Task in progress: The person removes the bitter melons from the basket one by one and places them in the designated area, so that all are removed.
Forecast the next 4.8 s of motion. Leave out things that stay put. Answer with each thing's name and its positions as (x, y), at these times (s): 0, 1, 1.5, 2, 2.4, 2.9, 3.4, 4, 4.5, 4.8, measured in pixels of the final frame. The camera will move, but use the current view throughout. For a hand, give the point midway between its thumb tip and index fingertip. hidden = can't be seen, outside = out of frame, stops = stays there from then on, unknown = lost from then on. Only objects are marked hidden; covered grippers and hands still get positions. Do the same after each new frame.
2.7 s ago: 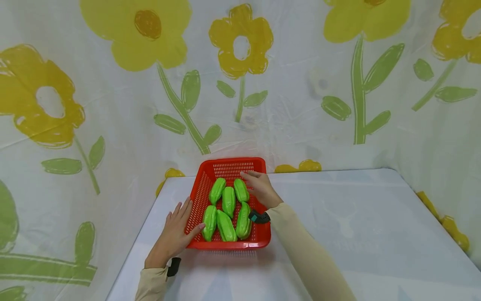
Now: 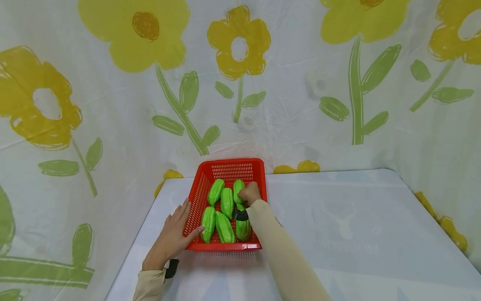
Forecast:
green bitter melon: (239, 191) (236, 186) (234, 180) (237, 177) (241, 174) (248, 172) (259, 171) (272, 171) (279, 175) (283, 179)
right hand: (239, 196) (237, 186) (235, 181) (238, 178) (243, 174) (251, 173) (262, 171) (274, 173) (282, 176) (287, 180)

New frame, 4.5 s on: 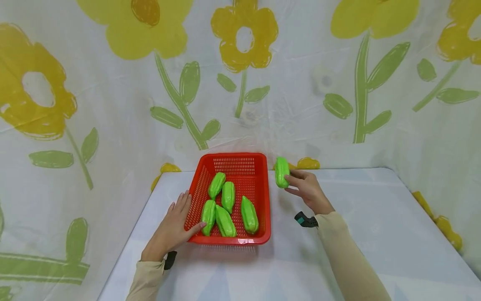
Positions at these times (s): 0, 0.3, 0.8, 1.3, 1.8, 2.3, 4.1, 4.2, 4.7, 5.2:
green bitter melon: (282, 172) (286, 176) (286, 185) (284, 192) (282, 194) stops
right hand: (284, 173) (288, 177) (288, 187) (286, 194) (284, 196) (283, 197) (288, 177) (286, 175) (276, 167) (268, 165)

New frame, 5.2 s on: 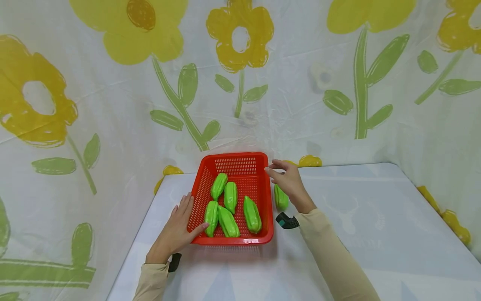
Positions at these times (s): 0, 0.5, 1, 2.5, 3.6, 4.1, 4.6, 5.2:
right hand: (268, 165) (255, 166) (245, 170) (232, 185) (231, 194) (227, 199) (229, 193) (230, 188)

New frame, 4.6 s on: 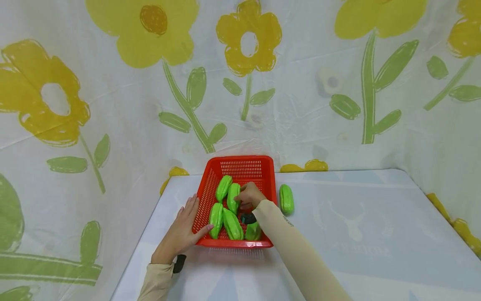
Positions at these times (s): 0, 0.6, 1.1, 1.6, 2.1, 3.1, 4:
green bitter melon: (234, 197) (233, 193) (237, 190) (239, 187) (243, 182) (262, 179) (288, 181)
right hand: (234, 195) (236, 190) (239, 186) (242, 184) (246, 179) (267, 177) (294, 180)

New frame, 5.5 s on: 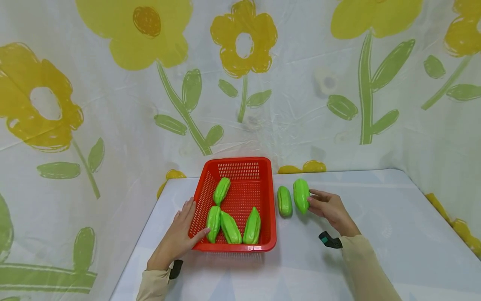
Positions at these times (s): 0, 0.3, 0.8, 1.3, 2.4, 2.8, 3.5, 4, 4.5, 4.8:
right hand: (307, 196) (308, 198) (308, 200) (308, 200) (308, 201) (310, 200) (309, 189) (296, 184) (280, 186) (268, 186)

